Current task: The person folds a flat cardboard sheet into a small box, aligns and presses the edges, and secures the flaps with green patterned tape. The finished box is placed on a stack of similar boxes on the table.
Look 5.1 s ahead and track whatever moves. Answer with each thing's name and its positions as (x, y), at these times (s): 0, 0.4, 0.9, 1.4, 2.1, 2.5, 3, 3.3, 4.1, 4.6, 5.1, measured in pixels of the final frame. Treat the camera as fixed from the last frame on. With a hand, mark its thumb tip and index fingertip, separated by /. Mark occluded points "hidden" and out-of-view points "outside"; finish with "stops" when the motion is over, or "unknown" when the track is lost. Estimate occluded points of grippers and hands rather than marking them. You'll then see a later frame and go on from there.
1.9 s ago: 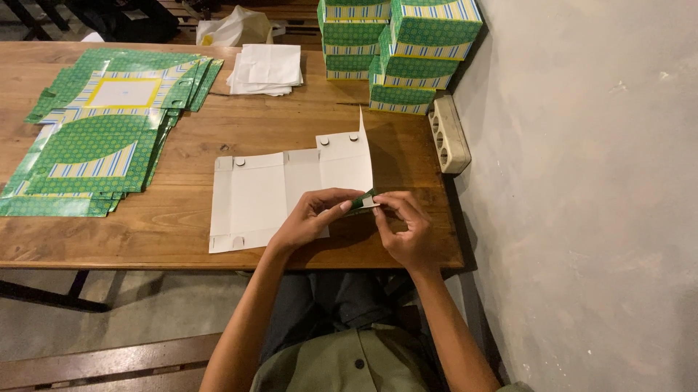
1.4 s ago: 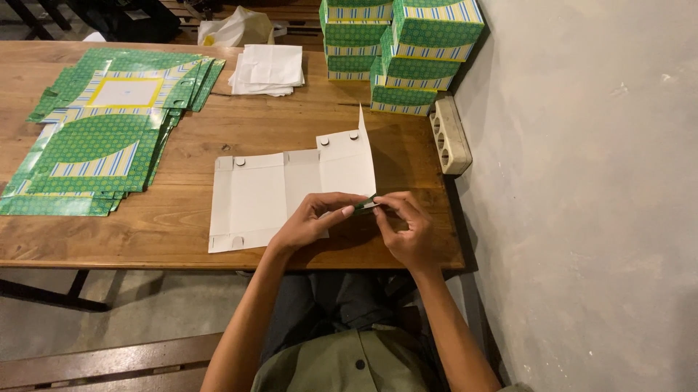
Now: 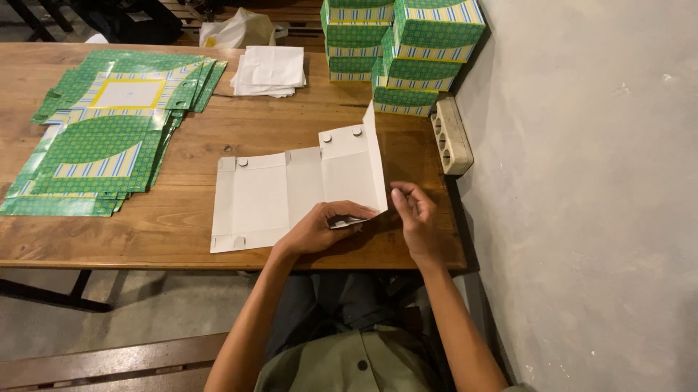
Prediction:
green and white cardboard box blank: (303, 187) (305, 189) (312, 189) (312, 196) (340, 198) (342, 192) (348, 184) (346, 181) (346, 179) stops
left hand: (362, 228)/(374, 217) (362, 224)/(373, 216) (342, 230)/(352, 226) (219, 211)/(216, 201) (262, 173)/(250, 145) (273, 203)/(276, 181) (285, 203)/(286, 198) (282, 203)/(283, 196) (282, 211)/(292, 191) (285, 214)/(300, 196) (288, 210)/(297, 204)
right hand: (391, 190)/(389, 185) (371, 156)/(378, 134) (393, 172)/(387, 165) (353, 248)/(352, 221) (279, 231)/(284, 175) (294, 202)/(299, 188) (295, 247)/(298, 204) (297, 268)/(292, 236) (310, 230)/(306, 229) (312, 225)/(309, 226) (313, 223)/(312, 228)

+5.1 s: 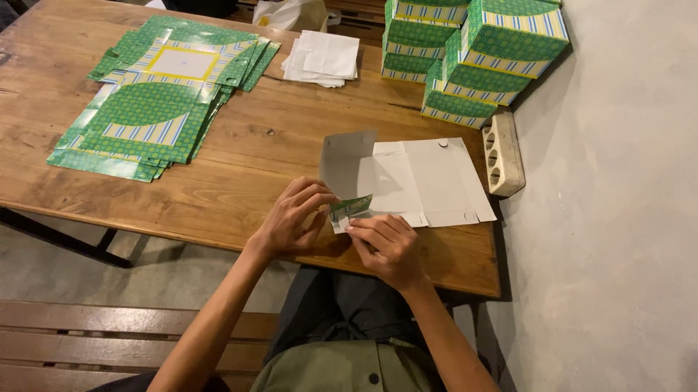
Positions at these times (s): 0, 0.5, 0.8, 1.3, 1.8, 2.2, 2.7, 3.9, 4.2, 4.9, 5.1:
left hand: (327, 210)/(337, 205) (332, 214)/(341, 207) (338, 216)/(345, 211) (334, 217)/(346, 211) (336, 217)/(347, 210) (336, 217)/(346, 210) (340, 216)/(348, 211) (342, 220)/(352, 214) (347, 223)/(355, 215) (347, 229)/(350, 217) (347, 229)/(351, 217)
right hand: (351, 228)/(349, 233) (352, 224)/(350, 227) (353, 224)/(350, 227) (353, 225)/(351, 230) (354, 223)/(352, 228) (357, 223)/(355, 228) (356, 222)/(353, 226) (356, 222)/(360, 229) (359, 221)/(363, 227) (354, 224)/(356, 225) (354, 225)/(356, 220)

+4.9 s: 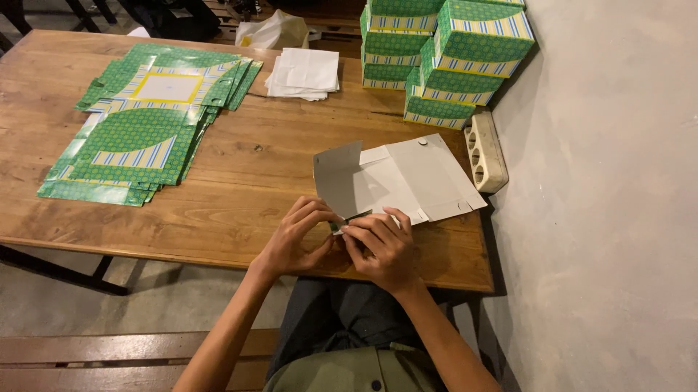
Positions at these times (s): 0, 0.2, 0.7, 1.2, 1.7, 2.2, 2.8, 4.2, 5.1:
green and white cardboard box blank: (384, 186) (384, 186) (384, 186) (385, 188) (387, 186) (388, 187) (387, 189) (369, 200) (359, 191)
left hand: (336, 235)/(338, 223) (336, 236)/(339, 224) (335, 235)/(338, 223) (335, 231)/(341, 224) (339, 231)/(345, 221) (345, 237)/(344, 226) (344, 235)/(342, 229) (331, 229)/(327, 225) (320, 234)/(316, 232)
right hand: (343, 230)/(344, 231) (342, 231)/(344, 226) (342, 229)/(342, 224) (349, 229)/(348, 231) (356, 228)/(349, 229) (353, 231)/(349, 229) (356, 228)/(353, 221) (397, 229)/(388, 213) (383, 219)/(382, 214)

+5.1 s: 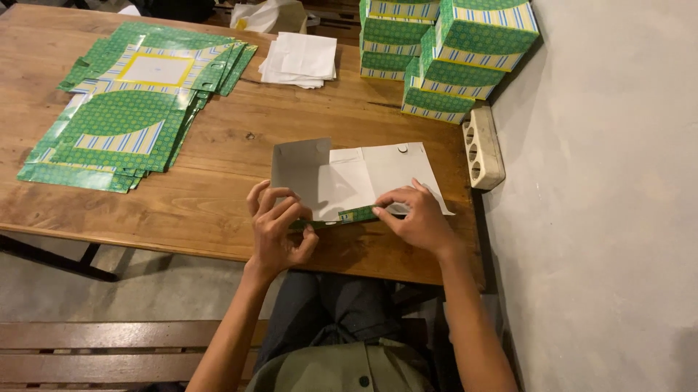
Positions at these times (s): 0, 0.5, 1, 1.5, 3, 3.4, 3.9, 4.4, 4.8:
green and white cardboard box blank: (351, 184) (328, 171) (312, 169) (316, 170) (340, 161) stops
left hand: (310, 227)/(306, 225) (325, 226)/(322, 214) (330, 221)/(323, 215) (329, 219)/(321, 214) (343, 198)/(344, 198) (344, 201)/(341, 200) (345, 202)/(341, 201) (347, 202)/(342, 199) (343, 199)/(340, 193)
right hand: (376, 213)/(375, 208) (334, 202)/(331, 194) (328, 203)/(320, 198) (326, 199)/(316, 191) (357, 189)/(358, 188) (355, 188)/(353, 185) (355, 189)/(353, 186) (354, 194)/(352, 191) (351, 199)/(351, 193)

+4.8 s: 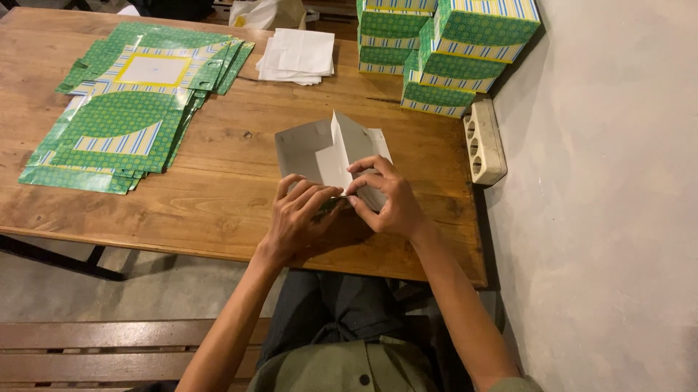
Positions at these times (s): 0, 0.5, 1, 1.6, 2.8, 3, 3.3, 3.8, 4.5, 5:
green and white cardboard box blank: (333, 161) (340, 163) (340, 163) (340, 164) (321, 158) (320, 156) (319, 154) (334, 157) stops
left hand: (342, 200)/(338, 194) (341, 201)/(336, 197) (340, 203)/(338, 197) (305, 193)/(311, 200) (322, 205)/(326, 192) (318, 204)/(324, 189) (326, 203)/(332, 187) (294, 193)/(306, 173) (323, 193)/(319, 186) (325, 191)/(320, 193)
right hand: (350, 200)/(349, 194) (351, 203)/(345, 195) (351, 203)/(347, 196) (383, 173)/(369, 160) (358, 191)/(352, 189) (376, 178)/(370, 179) (343, 199)/(344, 188) (402, 169)/(385, 176) (374, 185)/(375, 178) (384, 191)/(382, 192)

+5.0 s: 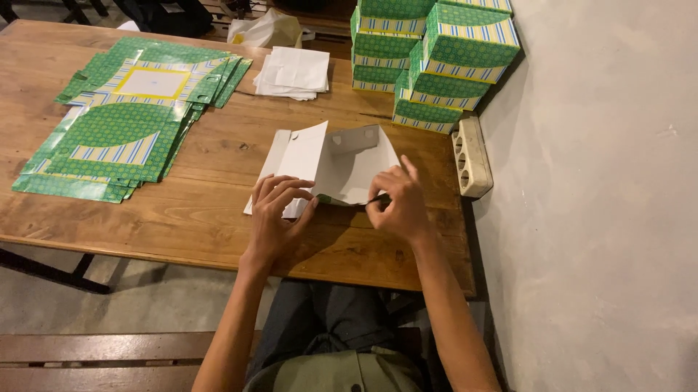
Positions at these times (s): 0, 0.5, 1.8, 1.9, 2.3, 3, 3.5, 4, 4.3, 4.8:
left hand: (318, 200)/(313, 202) (322, 193)/(322, 188) (335, 190)/(335, 188) (336, 192)/(336, 190) (329, 201)/(332, 194) (332, 193)/(336, 183) (333, 194)/(338, 188) (334, 209)/(333, 197) (336, 215)/(335, 197) (330, 212)/(336, 198)
right hand: (375, 201)/(373, 202) (347, 206)/(354, 200) (345, 210)/(343, 201) (347, 209)/(346, 201) (343, 205)/(344, 202) (348, 194)/(349, 198) (346, 194)/(348, 199) (342, 201)/(344, 203) (342, 204)/(343, 199) (348, 207)/(346, 198)

